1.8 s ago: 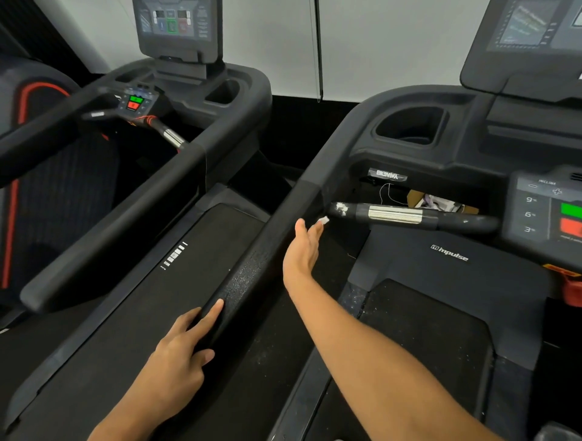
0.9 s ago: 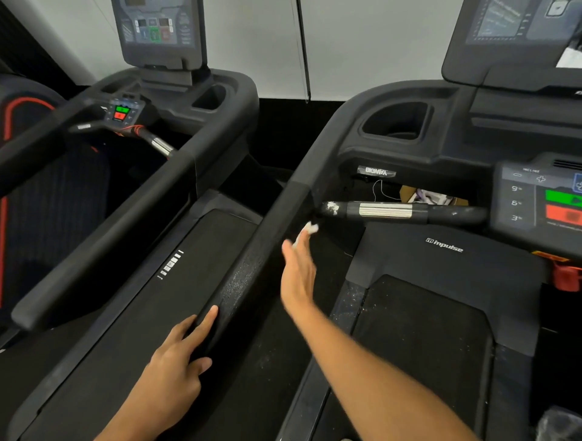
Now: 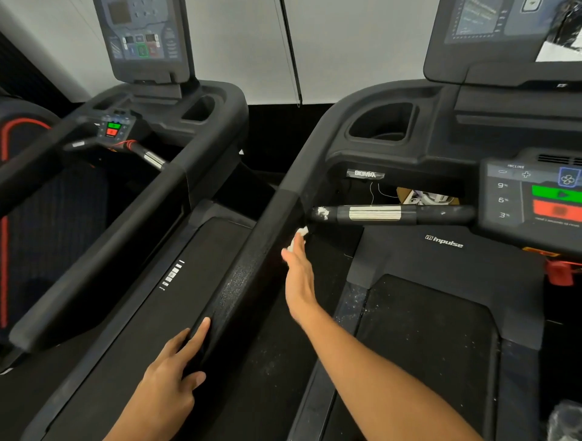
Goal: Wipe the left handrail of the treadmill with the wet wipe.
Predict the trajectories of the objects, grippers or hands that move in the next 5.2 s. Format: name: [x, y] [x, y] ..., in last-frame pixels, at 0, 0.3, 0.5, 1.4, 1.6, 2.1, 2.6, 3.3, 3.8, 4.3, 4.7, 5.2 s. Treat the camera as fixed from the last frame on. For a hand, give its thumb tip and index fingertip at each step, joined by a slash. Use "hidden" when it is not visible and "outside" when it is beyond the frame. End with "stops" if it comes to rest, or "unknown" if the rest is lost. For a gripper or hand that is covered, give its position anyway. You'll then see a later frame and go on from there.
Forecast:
crumpled white wet wipe: [298, 236] [297, 234] [288, 244] [282, 272] [300, 253] [298, 235] [300, 242] [282, 269] [282, 282] [295, 244] [281, 275] [294, 277]
right hand: [282, 253]/[297, 233] [279, 252]/[296, 230] [272, 260]/[290, 235] [280, 280]/[278, 267] [307, 248]/[303, 244] [299, 240]/[294, 235] [304, 240]/[311, 232] [287, 271]/[283, 259] [280, 285]/[275, 274] [293, 238]/[294, 236] [289, 274]/[284, 262] [295, 283]/[290, 273]

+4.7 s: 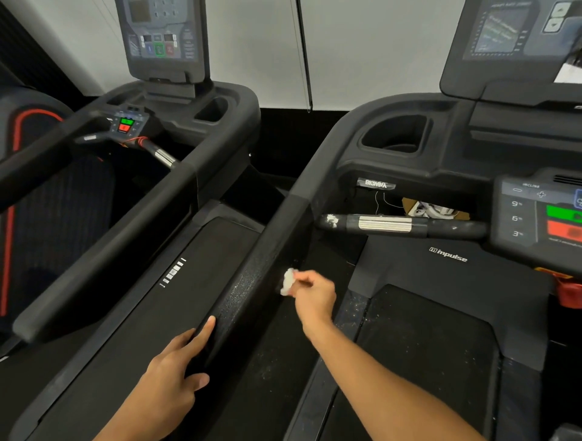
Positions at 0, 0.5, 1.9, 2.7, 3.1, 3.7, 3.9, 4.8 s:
crumpled white wet wipe: [287, 281] [300, 283] [297, 279] [294, 284] [300, 262] [283, 270] [302, 229] [197, 318]
left hand: [204, 375]/[209, 313] [204, 375]/[211, 315] [203, 374]/[212, 314] [204, 374]/[211, 314] [204, 374]/[209, 311] [205, 373]/[210, 310] [205, 371]/[208, 310] [161, 439]/[128, 387]
right hand: [295, 280]/[292, 267] [300, 289]/[297, 279] [306, 279]/[302, 270] [300, 287]/[298, 279] [296, 270]/[304, 257] [284, 268]/[282, 265] [304, 227]/[308, 218] [208, 335]/[195, 331]

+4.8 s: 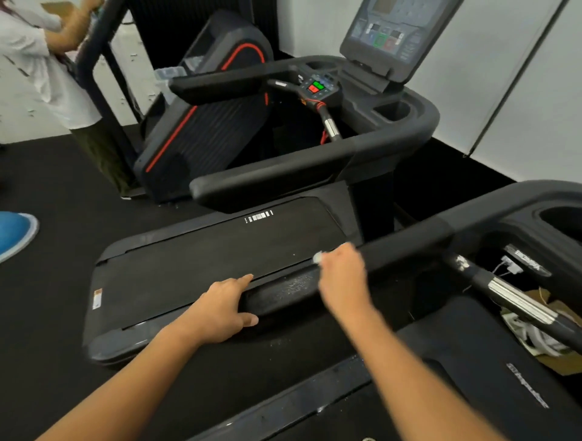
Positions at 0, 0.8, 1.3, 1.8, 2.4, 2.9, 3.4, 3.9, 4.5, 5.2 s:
crumpled white wet wipe: [319, 258] [210, 300] [368, 264] [401, 281] [419, 280] [401, 280] [402, 279] [398, 285] [402, 285] [394, 291]
left hand: [256, 318]/[250, 269] [203, 340]/[195, 275] [285, 300]/[287, 274] [361, 274]/[373, 248] stops
right hand: [321, 275]/[311, 266] [214, 312]/[207, 312] [377, 260]/[373, 260] [396, 284]/[406, 279] [415, 286]/[418, 283] [400, 283]/[402, 279] [400, 286]/[403, 283] [392, 290]/[398, 288] [397, 293]/[402, 287] [402, 298]/[401, 291]

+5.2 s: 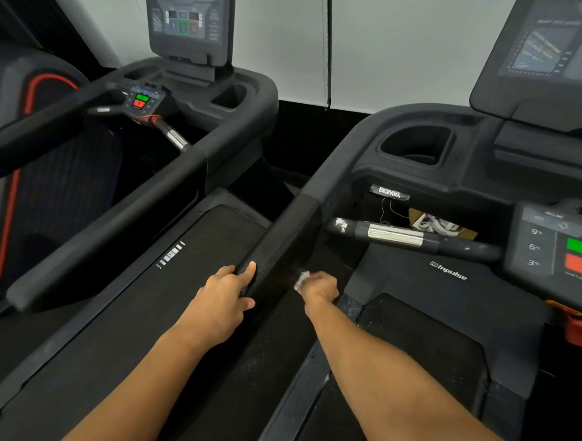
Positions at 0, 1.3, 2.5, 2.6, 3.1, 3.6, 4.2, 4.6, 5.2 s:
crumpled white wet wipe: [302, 280] [332, 228] [343, 204] [346, 187] [331, 212] [338, 225] [445, 243] [336, 228] [342, 234]
left hand: [249, 299]/[250, 258] [296, 250]/[301, 213] [306, 223]/[296, 193] [303, 222]/[295, 193] [294, 223]/[296, 193] stops
right hand: [312, 283]/[307, 277] [344, 243]/[333, 236] [349, 207]/[343, 207] [347, 185]/[345, 187] [335, 209]/[332, 212] [352, 236]/[343, 235] [455, 254]/[449, 255] [355, 237]/[344, 233] [359, 241]/[351, 239]

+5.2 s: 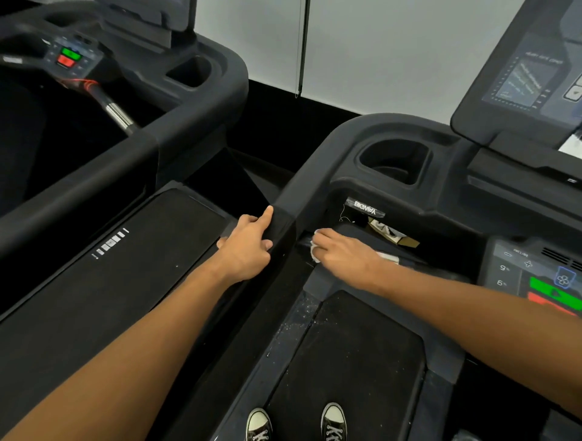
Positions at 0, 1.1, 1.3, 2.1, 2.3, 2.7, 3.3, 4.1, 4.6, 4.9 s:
crumpled white wet wipe: [315, 252] [456, 285] [443, 283] [302, 250] [320, 252] [291, 241] [284, 279] [297, 233] [352, 252] [344, 252]
left hand: [268, 242]/[268, 203] [267, 242]/[269, 205] [267, 241]/[268, 204] [268, 241]/[269, 203] [266, 241]/[267, 206] [268, 241]/[269, 205] [268, 241]/[269, 204] [265, 245]/[280, 208] [270, 243]/[294, 205] [286, 238]/[303, 199]
right hand: [332, 261]/[324, 258] [489, 312]/[467, 299] [474, 300]/[448, 285] [324, 265]/[311, 257] [344, 269]/[331, 265] [286, 246]/[288, 245] [279, 289]/[283, 278] [311, 246]/[303, 227] [357, 267]/[348, 252] [375, 264]/[359, 233]

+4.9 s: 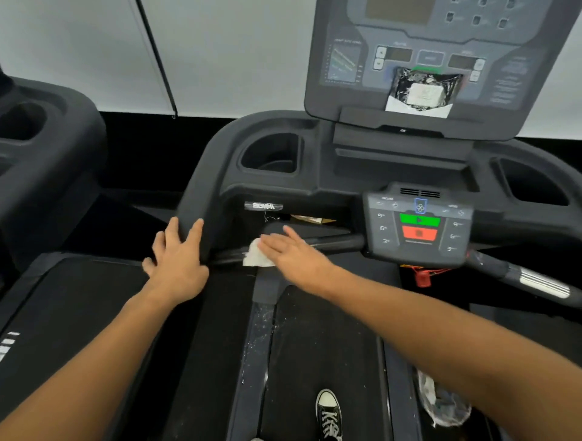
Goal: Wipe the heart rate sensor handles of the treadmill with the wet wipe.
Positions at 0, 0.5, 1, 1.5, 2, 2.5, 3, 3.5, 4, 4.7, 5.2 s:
crumpled white wet wipe: [256, 255] [359, 253] [366, 283] [491, 249] [461, 264] [569, 300] [468, 250] [562, 295] [506, 259] [558, 287] [572, 288]
left hand: [193, 265]/[196, 220] [327, 250]/[333, 225] [333, 243]/[331, 238] [420, 221]/[423, 193] [460, 271]/[480, 203] [455, 274]/[482, 201] [456, 271]/[484, 201] [456, 271]/[485, 199] [455, 272]/[482, 201] stops
right hand: [287, 254]/[263, 232] [381, 244]/[370, 240] [384, 271]/[373, 266] [514, 256]/[498, 247] [465, 258]/[466, 234] outside/[574, 282] [473, 257]/[465, 242] [579, 313]/[569, 286] [468, 269]/[465, 245] [560, 312]/[567, 283] outside

